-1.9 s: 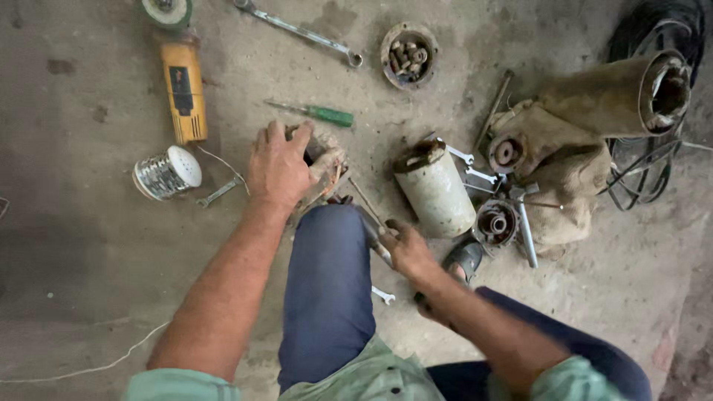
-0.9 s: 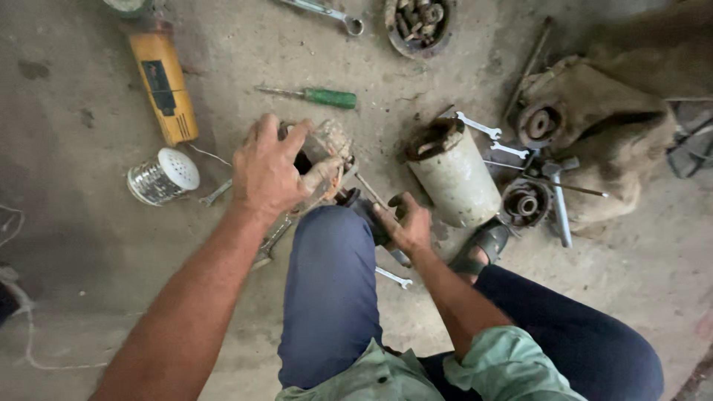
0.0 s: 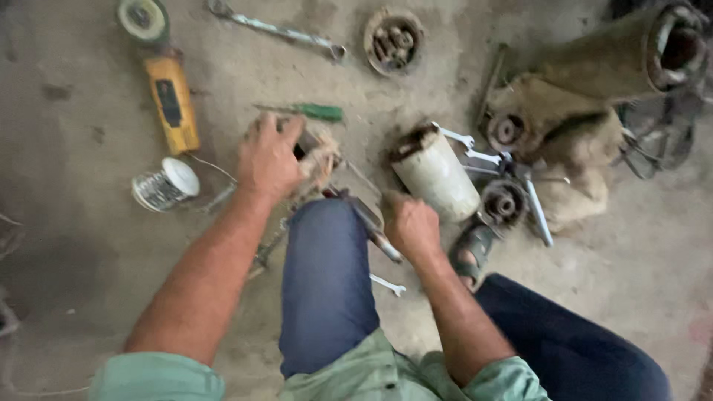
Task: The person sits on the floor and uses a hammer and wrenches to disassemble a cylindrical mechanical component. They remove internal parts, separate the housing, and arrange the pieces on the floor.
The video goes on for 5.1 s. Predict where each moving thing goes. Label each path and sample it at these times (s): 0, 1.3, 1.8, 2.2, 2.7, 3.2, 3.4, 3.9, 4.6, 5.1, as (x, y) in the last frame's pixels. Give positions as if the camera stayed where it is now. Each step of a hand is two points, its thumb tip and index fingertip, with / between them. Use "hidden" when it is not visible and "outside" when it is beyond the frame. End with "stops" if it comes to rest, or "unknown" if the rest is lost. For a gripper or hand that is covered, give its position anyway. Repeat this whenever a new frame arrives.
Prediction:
rusty pump housing with rotor shaft: (325, 180) (317, 178) (322, 174) (323, 175) (321, 173) (322, 177) (322, 178) (316, 174) (320, 175) (318, 167)
left hand: (320, 155)/(297, 121) (328, 141)/(296, 106) (331, 142)/(299, 107) (330, 141)/(298, 108) (329, 139)/(297, 106) (330, 141)/(297, 105) (329, 143)/(297, 105) (333, 143)/(298, 106) (327, 140)/(299, 105) (323, 135)/(295, 98)
right hand: (379, 210)/(380, 203) (329, 144)/(339, 133) (329, 144)/(335, 144) (327, 152)/(343, 145) (331, 147)/(339, 139) (325, 155)/(321, 146) (329, 156)/(330, 142) (333, 153)/(334, 145) (320, 148)/(324, 147) (338, 154)/(347, 146)

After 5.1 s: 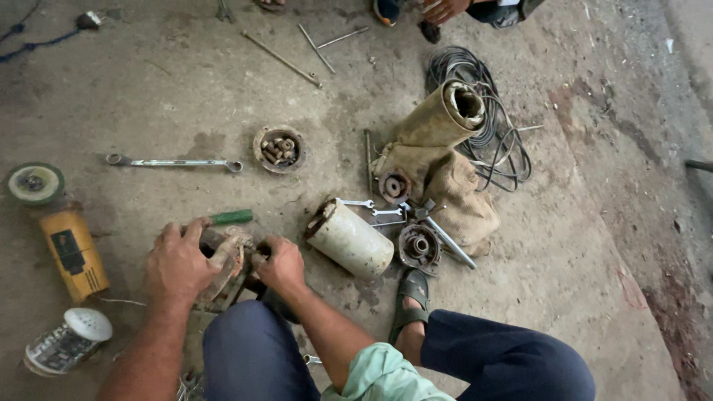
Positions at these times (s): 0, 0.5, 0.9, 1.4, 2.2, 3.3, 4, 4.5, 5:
rusty pump housing with rotor shaft: (236, 273) (245, 274) (243, 276) (243, 276) (242, 277) (234, 281) (236, 278) (241, 282) (268, 301)
left hand: (232, 242)/(199, 220) (233, 240)/(202, 220) (229, 236)/(199, 222) (229, 234)/(201, 219) (227, 232)/(200, 218) (213, 230)/(196, 221) (214, 229)/(193, 219) (216, 226)/(193, 214) (216, 282)/(199, 270)
right hand: (253, 256)/(261, 247) (272, 262)/(278, 252) (276, 264)/(282, 255) (296, 279)/(299, 269) (307, 270)/(307, 257) (280, 325)/(296, 285) (279, 329)/(281, 277) (287, 332)/(288, 281) (332, 309)/(321, 286)

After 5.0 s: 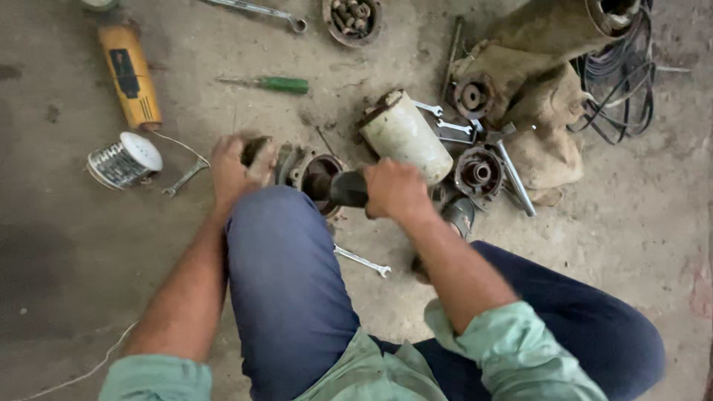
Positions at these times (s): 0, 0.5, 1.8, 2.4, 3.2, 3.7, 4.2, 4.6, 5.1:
rusty pump housing with rotor shaft: (314, 180) (318, 160) (312, 179) (320, 169) stops
steel-handled hammer: (511, 173) (511, 173) (492, 191) (517, 198) (379, 220) (380, 214) (386, 250) (399, 270) (399, 270)
left hand: (267, 147)/(252, 130) (271, 160)/(263, 136) (255, 179)/(249, 144) (269, 165)/(261, 130) (272, 159)/(264, 126) stops
right hand: (378, 206)/(371, 181) (368, 152)/(350, 134) (482, 201)/(487, 204) (474, 204)/(485, 195) (375, 236)/(387, 219) (388, 232)/(391, 218) (384, 249)/(392, 235) (333, 220)/(343, 195) (331, 219)/(336, 194)

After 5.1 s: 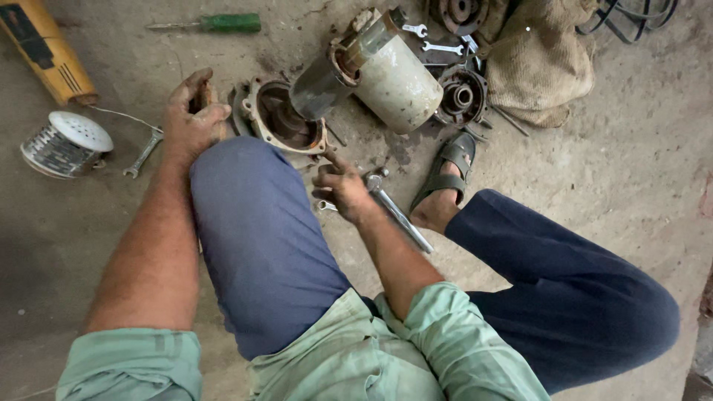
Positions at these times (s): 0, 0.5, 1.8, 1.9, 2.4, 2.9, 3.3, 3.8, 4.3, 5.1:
rusty pump housing with rotor shaft: (287, 111) (289, 118) (283, 119) (282, 120) (276, 117) (265, 109) (259, 105) (257, 97) (263, 93) (268, 93)
left hand: (226, 108)/(210, 66) (225, 113)/(208, 74) (219, 114)/(204, 78) (220, 114)/(204, 77) (217, 110)/(202, 76) (202, 100)/(183, 95) (191, 105)/(177, 75) (185, 97)/(177, 76) (199, 105)/(180, 69) (375, 100)/(350, 90)
right hand: (310, 171)/(314, 142) (306, 157)/(310, 149) (311, 169)/(319, 154) (311, 166)/(318, 153) (333, 174)/(335, 167) (362, 167)/(382, 140) (341, 188)/(356, 159) (358, 172)/(387, 131) (588, 72)/outside (523, 134)/(550, 59)

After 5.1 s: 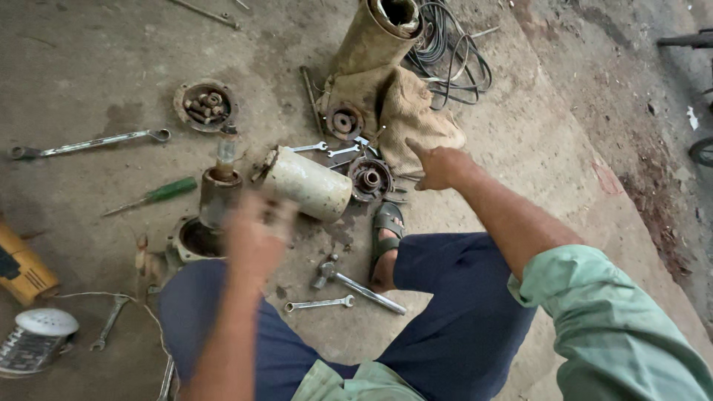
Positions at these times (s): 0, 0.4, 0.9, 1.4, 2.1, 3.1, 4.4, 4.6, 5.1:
left hand: (289, 207)/(270, 207) (324, 269)/(320, 256) (319, 251)/(320, 239) (321, 253)/(320, 240) (326, 257)/(321, 242) (319, 256)/(324, 241) (327, 247)/(328, 227) (331, 251)/(327, 230) (332, 255)/(325, 235)
right hand: (417, 190)/(409, 138) (400, 171)/(391, 126) (397, 168)/(386, 121) (400, 167)/(390, 122) (404, 170)/(386, 128) (398, 163)/(385, 121) (521, 109)/(588, 88) (517, 113)/(579, 91) (508, 112)/(564, 88)

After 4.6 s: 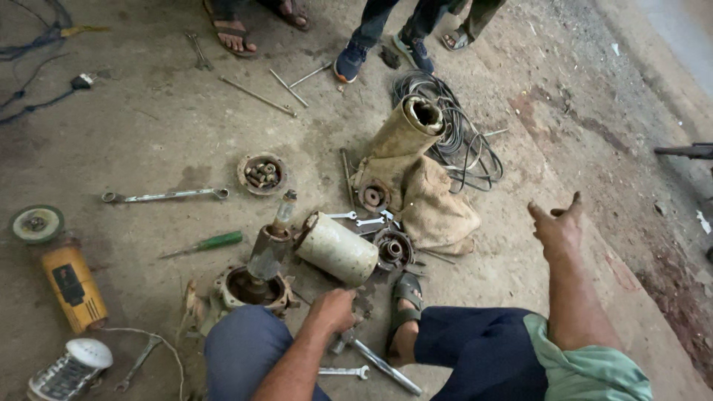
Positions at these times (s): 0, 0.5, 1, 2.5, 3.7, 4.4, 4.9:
left hand: (356, 319)/(353, 297) (356, 322)/(350, 302) (354, 324)/(351, 301) (351, 318)/(349, 299) (356, 327)/(349, 309) (355, 325)/(349, 307) (354, 329)/(348, 314)
right hand: (530, 208)/(583, 195) (522, 207)/(570, 191) (530, 193)/(592, 171) (417, 243)/(411, 220) (401, 303)/(382, 266) (403, 286)/(388, 249) (435, 234)/(442, 202)

